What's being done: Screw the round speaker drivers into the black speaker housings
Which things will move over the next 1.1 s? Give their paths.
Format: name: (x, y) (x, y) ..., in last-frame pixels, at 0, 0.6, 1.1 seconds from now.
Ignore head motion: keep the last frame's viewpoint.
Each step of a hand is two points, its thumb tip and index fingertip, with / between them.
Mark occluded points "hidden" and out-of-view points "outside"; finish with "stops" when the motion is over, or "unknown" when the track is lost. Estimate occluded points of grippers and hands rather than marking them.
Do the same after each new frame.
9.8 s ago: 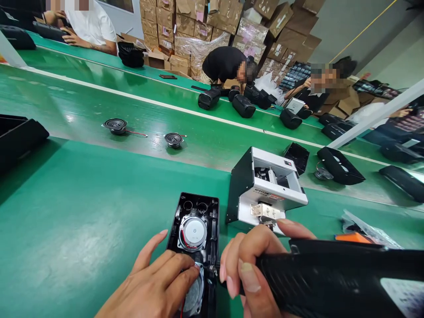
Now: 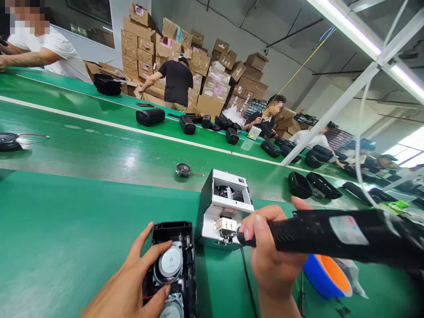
black electric screwdriver: (328, 235) (297, 234) (264, 265)
black speaker housing: (172, 276) (173, 284) (172, 287)
right hand: (258, 214)/(293, 203) (247, 230)/(267, 206) (218, 252)/(237, 233)

